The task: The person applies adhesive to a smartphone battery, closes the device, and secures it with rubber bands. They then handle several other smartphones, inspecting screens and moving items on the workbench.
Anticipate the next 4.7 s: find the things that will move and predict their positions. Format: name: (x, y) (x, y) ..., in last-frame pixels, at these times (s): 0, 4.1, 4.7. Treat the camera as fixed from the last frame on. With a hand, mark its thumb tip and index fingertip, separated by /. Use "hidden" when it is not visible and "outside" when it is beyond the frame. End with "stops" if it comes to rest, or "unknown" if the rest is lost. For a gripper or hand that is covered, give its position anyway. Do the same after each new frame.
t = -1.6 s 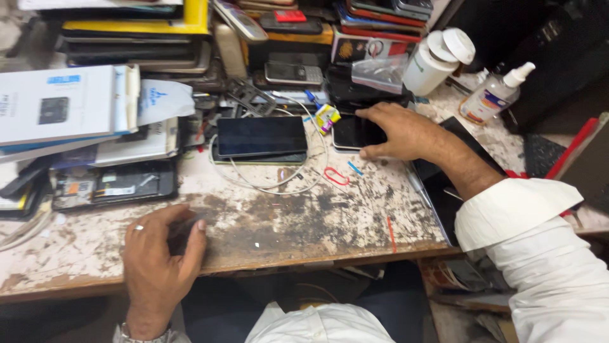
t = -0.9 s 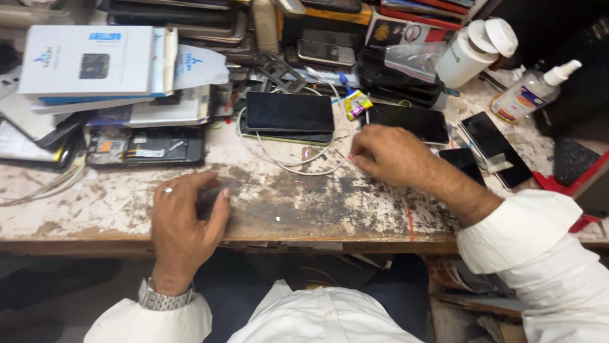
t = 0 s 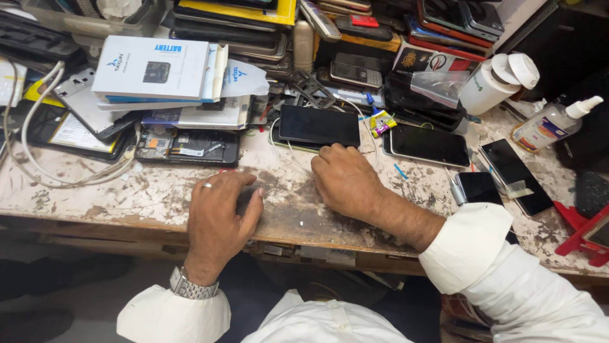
white charging cable: (301, 164) outside outside
left hand: (259, 192)/(251, 179) (341, 181)/(359, 123) outside
right hand: (315, 174)/(321, 171) outside outside

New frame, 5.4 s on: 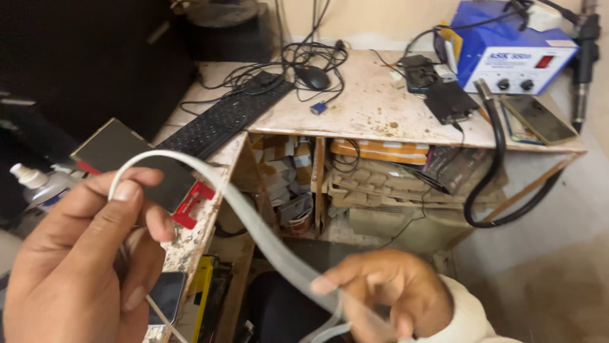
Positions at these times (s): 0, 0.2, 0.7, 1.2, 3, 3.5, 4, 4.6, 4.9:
white charging cable: (243, 210) (306, 184) (217, 293) (316, 239) hidden (486, 0) hidden hidden hidden
left hand: (122, 199)/(155, 191) (143, 252)/(161, 276) (172, 169)/(203, 172) (261, 218)/(283, 235) (318, 228)/(308, 213) (299, 234)/(290, 224) outside outside outside
right hand: (402, 318)/(317, 279) (417, 187)/(403, 183) (308, 329)/(297, 324) (300, 221)/(292, 198) unknown

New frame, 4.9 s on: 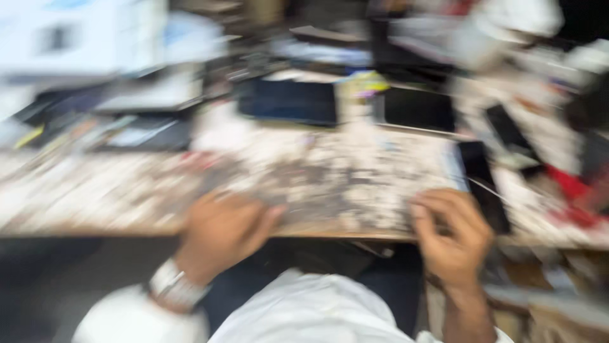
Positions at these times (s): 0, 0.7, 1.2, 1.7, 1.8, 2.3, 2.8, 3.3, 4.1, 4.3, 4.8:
white-edged smartphone: (417, 110) (417, 110) (417, 110) (417, 110) (417, 110) (417, 110) (417, 110) (414, 116) (347, 206) (345, 201) (284, 205)
left hand: (277, 212)/(255, 217) (257, 215)/(234, 222) (243, 207)/(223, 213) (237, 208)/(220, 215) (239, 204)/(222, 210) (242, 210)/(225, 209) (242, 210)/(225, 211) (242, 211)/(226, 213) (323, 224)/(329, 205) (300, 231)/(309, 213) (247, 208)/(247, 184)
right hand: (422, 206)/(425, 204) (387, 191)/(390, 186) (298, 240)/(294, 207) outside (384, 272)/(402, 265) (365, 213)/(369, 207) (411, 191)/(417, 175) (425, 150)/(420, 93) (354, 221)/(373, 209) (407, 210)/(422, 183) (352, 223)/(355, 203)

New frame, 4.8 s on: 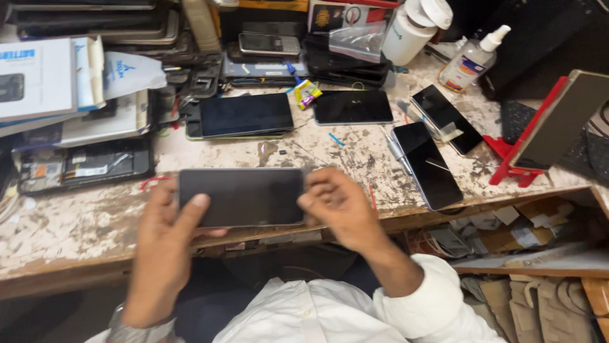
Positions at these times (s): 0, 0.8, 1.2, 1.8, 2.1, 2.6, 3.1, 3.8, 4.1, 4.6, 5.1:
white-edged smartphone: (242, 197) (179, 202) (187, 199) (185, 195) (180, 192) stops
light blue smartphone: (353, 107) (353, 107) (341, 111) (345, 110) (316, 117) (253, 166) (257, 169) (262, 173) (264, 172) (241, 174) (241, 175)
lilac-edged smartphone: (427, 165) (427, 165) (427, 165) (427, 165) (427, 165) (427, 165) (424, 151) (357, 112) stops
black phone screen with tape: (447, 119) (447, 119) (447, 119) (447, 119) (447, 119) (447, 119) (447, 119) (436, 105) (435, 103) (393, 48) (229, 50)
left hand: (202, 200)/(200, 181) (176, 220)/(116, 178) (189, 230)/(123, 190) (163, 223)/(121, 199) (260, 227)/(236, 184) (249, 191)/(252, 175) (255, 193)/(257, 183) (256, 196)/(258, 176) (257, 194)/(262, 179) (236, 197)/(239, 173) (233, 200)/(233, 172)
right hand: (303, 199)/(303, 183) (388, 168)/(396, 149) (349, 131)/(343, 90) (353, 115)/(343, 95) (324, 136)/(337, 111) (518, 154)/(584, 146) (410, 177)/(436, 141) (433, 120)/(447, 96) (430, 121)/(443, 96) (390, 71)/(399, 41) (244, 72)/(229, 37)

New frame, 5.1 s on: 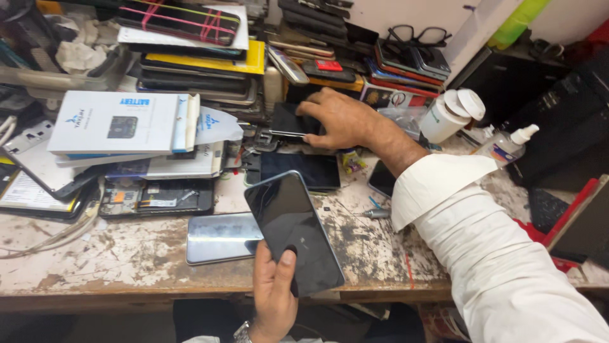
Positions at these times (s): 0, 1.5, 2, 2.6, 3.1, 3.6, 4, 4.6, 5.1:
light blue smartphone: (294, 233) (293, 233) (301, 227) (336, 235) (325, 239) (327, 234) (331, 236) (350, 252) (353, 253)
black phone screen with tape: (297, 121) (301, 136) (311, 142) stops
left hand: (286, 257)/(287, 229) (286, 254)/(290, 231) (298, 249)/(295, 223) (332, 238)/(337, 230) (311, 229)/(332, 228) (320, 231)/(328, 224) (327, 237)/(331, 226) (351, 258)/(343, 233) (351, 260)/(344, 233)
right hand: (308, 140)/(300, 110) (314, 132)/(309, 111) (407, 231)/(407, 207) (336, 302)/(342, 249) (315, 323)/(329, 243) (333, 305)/(338, 250) (349, 295)/(347, 254) (374, 261)/(369, 266) (377, 262)/(371, 266)

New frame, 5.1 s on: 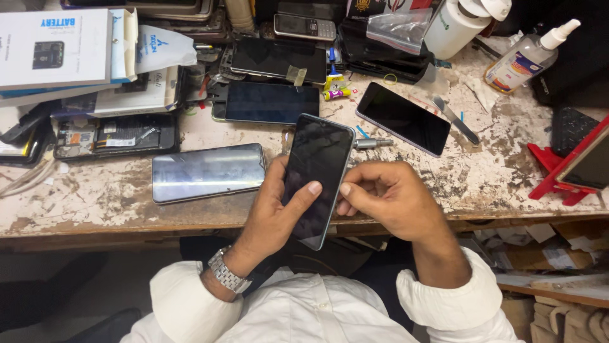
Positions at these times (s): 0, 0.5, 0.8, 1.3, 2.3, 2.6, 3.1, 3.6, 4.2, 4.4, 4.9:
light blue smartphone: (318, 181) (311, 174) (311, 177) (311, 181) (315, 182) (314, 180) (297, 102) (310, 124) (321, 171) (325, 161) (357, 225)
left hand: (314, 188)/(310, 160) (308, 181)/(301, 162) (305, 188)/(300, 163) (309, 196)/(301, 163) (317, 198)/(304, 165) (316, 198)/(303, 167) (302, 109)/(283, 77) (315, 126)/(324, 101) (317, 179)/(345, 130) (332, 171)/(326, 133) (297, 206)/(333, 199)
right hand: (346, 190)/(341, 194) (350, 188)/(335, 177) (351, 179)/(340, 178) (347, 181)/(342, 181) stops

